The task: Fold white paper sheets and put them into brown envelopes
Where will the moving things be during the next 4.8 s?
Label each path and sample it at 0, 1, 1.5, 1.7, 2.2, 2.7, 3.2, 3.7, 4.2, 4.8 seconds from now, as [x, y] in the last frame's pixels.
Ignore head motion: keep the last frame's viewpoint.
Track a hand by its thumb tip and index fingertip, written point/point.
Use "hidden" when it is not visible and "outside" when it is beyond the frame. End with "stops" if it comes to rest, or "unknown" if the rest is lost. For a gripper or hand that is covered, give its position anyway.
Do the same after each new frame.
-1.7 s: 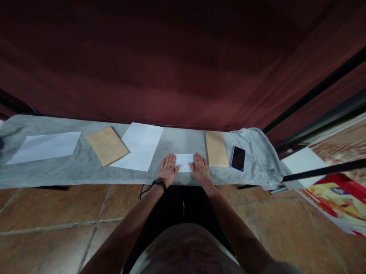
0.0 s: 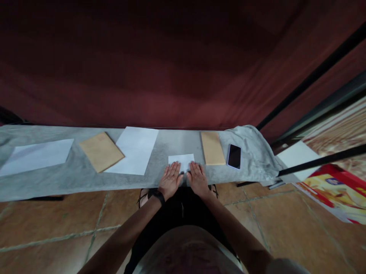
right hand: [187, 174]/[189, 163] [186, 166]/[189, 156] [182, 165]/[181, 157] [191, 159]/[186, 154] [193, 167]/[194, 159] [188, 168]/[186, 161] [191, 175]/[188, 168] [188, 171]/[185, 164] [188, 169]/[189, 159] [192, 167]/[190, 159]

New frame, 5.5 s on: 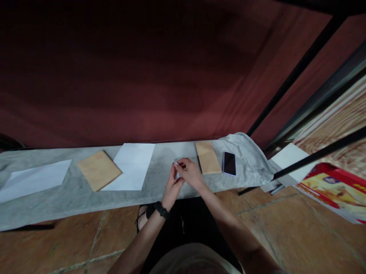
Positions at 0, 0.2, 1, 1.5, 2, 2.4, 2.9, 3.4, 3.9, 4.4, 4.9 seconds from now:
left hand: [182, 176]/[175, 164] [173, 176]/[173, 168] [166, 176]/[165, 166] [181, 188]/[179, 176] [175, 185]/[171, 173] [178, 183]/[176, 172] [174, 181]/[172, 170] [171, 178]/[167, 168] [164, 180]/[160, 170] [170, 187]/[167, 178] [169, 177]/[166, 171]
right hand: [178, 166]/[176, 165] [174, 173]/[170, 171] [179, 184]/[178, 176] [178, 181]/[177, 173] [180, 179]/[180, 170] [178, 178]/[178, 168] [179, 177]/[181, 167] [176, 179]/[176, 169] [183, 178]/[185, 168] [181, 186]/[182, 175] [180, 186]/[181, 174]

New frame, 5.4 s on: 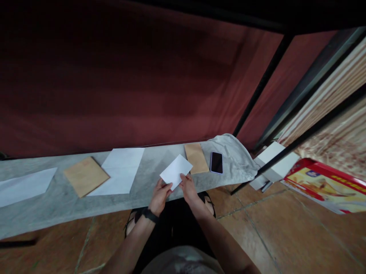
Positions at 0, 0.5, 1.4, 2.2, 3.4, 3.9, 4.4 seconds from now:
folded white paper: [176, 171] [172, 174] [165, 177] [159, 170] [166, 178] stops

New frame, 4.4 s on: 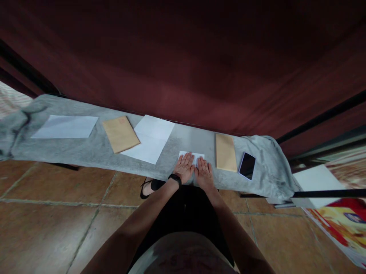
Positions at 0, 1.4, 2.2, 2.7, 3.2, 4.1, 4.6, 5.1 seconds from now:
folded white paper: [191, 161] [192, 162] [191, 162] [199, 154] [193, 161] stops
left hand: [193, 166]/[193, 157] [188, 171]/[187, 159] [183, 159]/[184, 154] [190, 157]/[187, 153] unknown
right hand: [197, 170]/[199, 160] [190, 173]/[194, 162] [190, 173]/[197, 163] [204, 158]/[198, 154] [205, 168]/[206, 161] [195, 168]/[196, 158] [198, 168]/[201, 159] [198, 174]/[202, 163]

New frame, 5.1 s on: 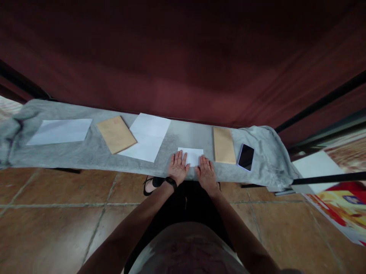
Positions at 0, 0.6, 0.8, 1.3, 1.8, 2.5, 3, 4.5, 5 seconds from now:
folded white paper: [190, 158] [190, 157] [190, 157] [192, 157] [191, 156] [190, 148] [187, 154] stops
brown envelope: [117, 134] [117, 134] [117, 134] [117, 134] [117, 134] [117, 134] [117, 134] [117, 133] [109, 134]
left hand: [189, 165]/[186, 153] [194, 166]/[200, 158] [197, 161]/[202, 154] [186, 158]/[185, 148] [192, 166]/[192, 157] [191, 154]/[192, 148] [187, 158]/[188, 156] [125, 146]/[108, 145] [111, 150]/[105, 151]
right hand: [197, 168]/[200, 158] [198, 168]/[200, 158] [197, 168]/[200, 158] [197, 167]/[201, 157] [203, 161]/[204, 154] [198, 151]/[193, 149] [192, 162]/[190, 155] [190, 166]/[192, 155] [189, 166]/[191, 156]

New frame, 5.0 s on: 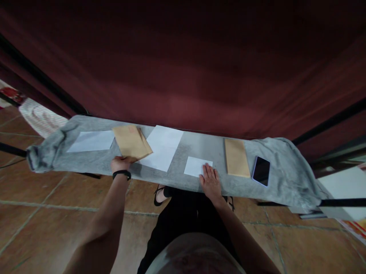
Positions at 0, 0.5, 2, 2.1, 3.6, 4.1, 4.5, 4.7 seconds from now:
brown envelope: [130, 143] [164, 150] [188, 187] [187, 191] [195, 216] [193, 213] [174, 194] [168, 190]
left hand: [131, 158]/[127, 158] [172, 165]/[165, 169] [195, 203]/[201, 180] [195, 205]/[203, 183] [195, 233]/[208, 215] [196, 230]/[211, 217] [179, 203]/[181, 184] [174, 196]/[169, 178]
right hand: [201, 176]/[204, 166] [202, 176]/[204, 166] [208, 193]/[203, 188] [211, 192]/[208, 189] [192, 216]/[189, 199] unknown

